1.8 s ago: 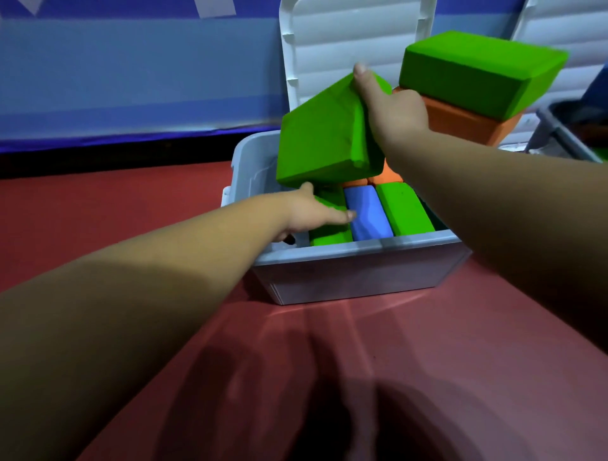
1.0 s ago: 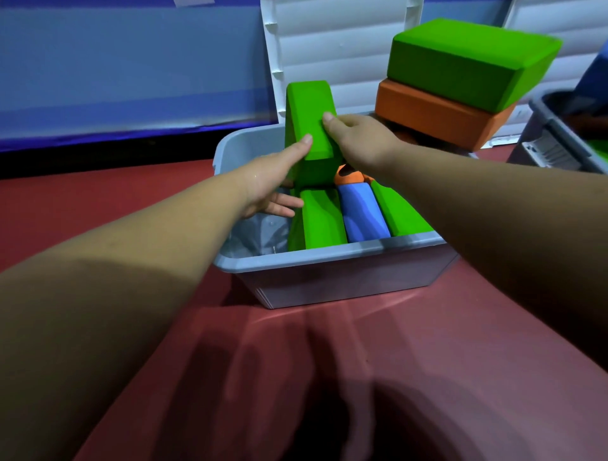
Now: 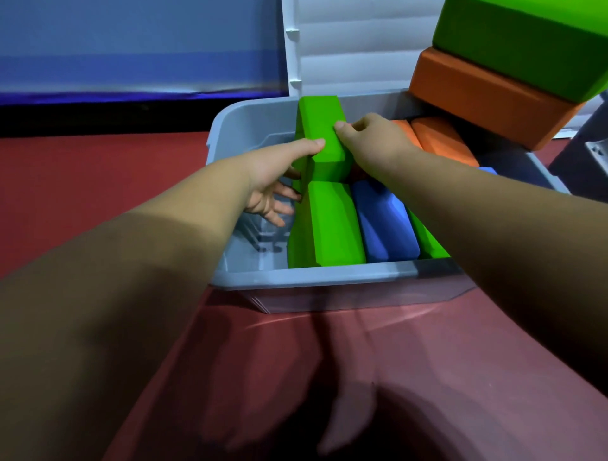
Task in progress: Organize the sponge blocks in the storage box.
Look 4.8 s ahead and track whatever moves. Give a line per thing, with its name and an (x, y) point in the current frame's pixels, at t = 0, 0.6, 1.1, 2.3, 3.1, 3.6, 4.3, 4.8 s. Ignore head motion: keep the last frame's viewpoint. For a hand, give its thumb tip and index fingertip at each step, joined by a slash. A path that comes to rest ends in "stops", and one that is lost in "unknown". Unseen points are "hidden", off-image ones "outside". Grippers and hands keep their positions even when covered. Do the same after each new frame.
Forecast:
green sponge block: (323, 136) (331, 147) (318, 149) (325, 151) stops
green sponge block: (527, 40) (527, 40) (527, 40) (527, 40) (527, 40) (527, 40) (541, 30) (512, 1)
orange sponge block: (489, 99) (489, 99) (489, 99) (489, 99) (489, 99) (489, 99) (499, 100) (462, 122)
left hand: (325, 149)/(304, 184) (333, 165)/(320, 177) (314, 158)/(289, 154) (358, 213)/(330, 212) (419, 165)/(401, 159) (446, 165)/(423, 144) (415, 190)/(389, 173) (474, 71)/(424, 127)
right hand: (335, 123)/(350, 143) (341, 144)/(359, 140) (331, 157)/(345, 150) (366, 186)/(354, 182) (545, 101)/(524, 159) outside outside/(595, 42) outside/(582, 78)

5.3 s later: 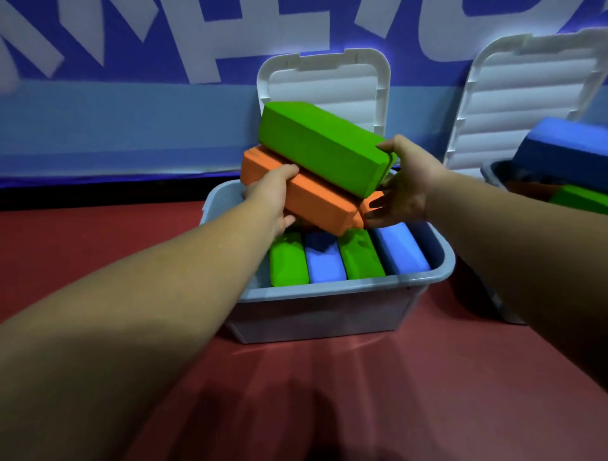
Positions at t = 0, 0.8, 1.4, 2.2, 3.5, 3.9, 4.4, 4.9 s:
green sponge block: (326, 147) (290, 142) (305, 169) (273, 181) (242, 200) (251, 214) stops
orange sponge block: (304, 194) (231, 195) (227, 238) (238, 241) (239, 265) (240, 268) stops
left hand: (299, 167)/(280, 179) (205, 173)/(166, 163) (227, 240)/(189, 206) (260, 268)/(246, 248) (229, 229)/(228, 185) (251, 251)/(236, 220) (252, 255)/(237, 235) (297, 259)/(285, 225)
right hand: (372, 151)/(366, 181) (331, 133)/(322, 155) (313, 145)/(329, 164) (270, 189)/(296, 184) (267, 209)/(256, 193) (279, 236)/(258, 218) (286, 239)/(281, 232) (306, 242)/(302, 234)

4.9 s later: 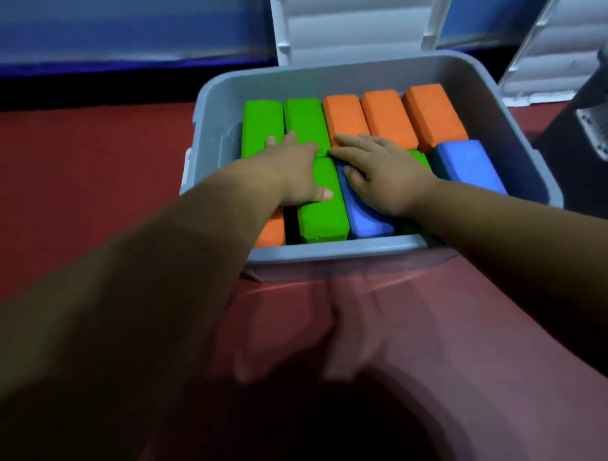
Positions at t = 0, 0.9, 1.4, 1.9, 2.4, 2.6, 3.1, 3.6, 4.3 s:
left hand: (333, 195)/(311, 144) outside outside outside outside outside outside outside outside
right hand: (348, 174)/(336, 159) outside outside outside outside outside outside outside outside

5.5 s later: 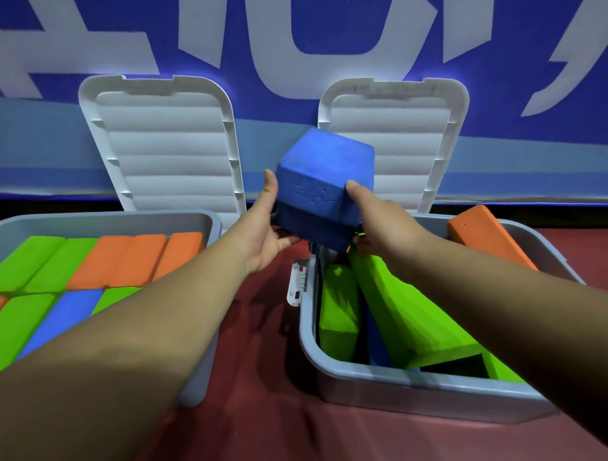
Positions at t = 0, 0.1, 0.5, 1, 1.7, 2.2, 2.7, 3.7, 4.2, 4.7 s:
blue sponge block: (313, 226) (315, 229) (308, 235) (329, 231) stops
blue sponge block: (325, 176) (322, 178) (322, 177) (324, 203) stops
green sponge block: (409, 314) (409, 314) (409, 314) (409, 314) (415, 283) (418, 223) (360, 94) (332, 171) (334, 174) (333, 164)
orange sponge block: (491, 240) (491, 240) (491, 240) (491, 240) (509, 272) (510, 238) (539, 117) (357, 103) (353, 109) (349, 124)
left hand: (275, 171)/(295, 191) (292, 189)/(293, 194) (287, 197)/(282, 195) (317, 238)/(287, 244) (442, 266)/(406, 269) (451, 189)/(397, 192) (360, 50)/(326, 100) (294, 121)/(276, 155) (275, 151)/(278, 164) (309, 243)/(313, 255)
right hand: (348, 180)/(345, 204) (342, 182)/(341, 208) (320, 209)/(328, 233) (389, 217)/(379, 222) (483, 245)/(488, 210) (503, 243)/(540, 226) (607, 80)/(573, 117) (410, 54)/(416, 100) (399, 60)/(408, 113) (456, 119)/(438, 146)

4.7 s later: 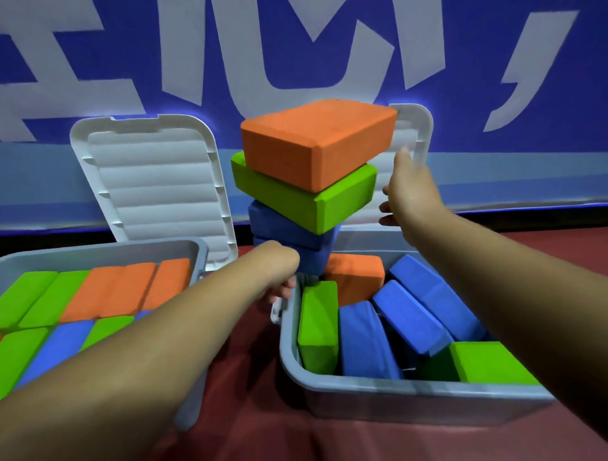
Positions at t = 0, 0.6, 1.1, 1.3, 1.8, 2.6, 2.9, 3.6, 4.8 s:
blue sponge block: (410, 319) (410, 319) (431, 334) (418, 312) (419, 298) (437, 291) stops
blue sponge block: (437, 297) (437, 297) (443, 293) (444, 293) (449, 286) (467, 279) (471, 275) (460, 273) (460, 273)
pair of green sponge blocks: (485, 364) (485, 364) (485, 364) (485, 364) (485, 364) (495, 347) (497, 349) (483, 325) (499, 326)
left hand: (286, 265)/(291, 276) (382, 296)/(380, 304) (448, 307)/(400, 289) (456, 318)/(398, 305) (444, 307)/(403, 311) (496, 355)/(464, 327) (495, 369)/(468, 335) (515, 340)/(460, 316) (506, 331)/(467, 340)
right hand: (406, 148)/(398, 169) (461, 284)/(466, 291) (444, 311)/(449, 282) (443, 318)/(433, 262) (445, 296)/(446, 273) (478, 299)/(494, 279) (484, 287)/(503, 270) (480, 293)/(504, 311) (478, 300)/(506, 283)

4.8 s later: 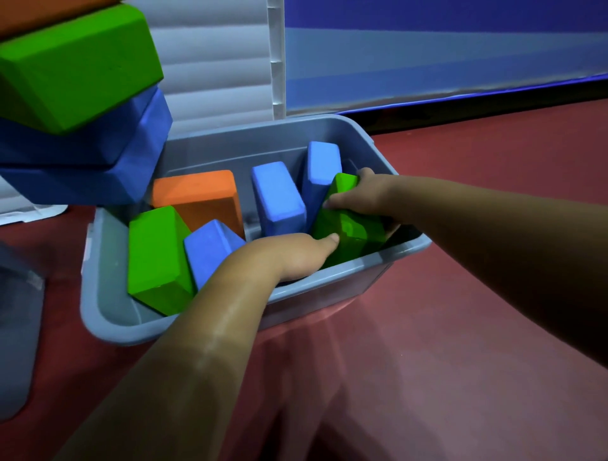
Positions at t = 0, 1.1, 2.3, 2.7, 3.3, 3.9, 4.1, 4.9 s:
blue sponge block: (321, 176) (321, 176) (331, 189) (317, 197) (334, 186) (335, 180) (337, 169) (337, 169)
pair of green sponge blocks: (350, 226) (349, 228) (400, 200) (408, 198) (399, 202) (388, 208) (376, 217) (370, 227)
left hand: (340, 231)/(316, 247) (355, 275)/(313, 297) (338, 204)/(304, 178) (322, 171)/(304, 173) (332, 190)/(332, 188) (330, 202)/(339, 185) (331, 211)/(341, 180) (338, 218)/(344, 185)
right hand: (324, 203)/(358, 180) (326, 199)/(348, 196) (395, 138)/(404, 119) (411, 133)/(409, 124) (378, 137)/(382, 116) (360, 153)/(374, 137) (364, 145)/(362, 139) (368, 152)/(370, 165)

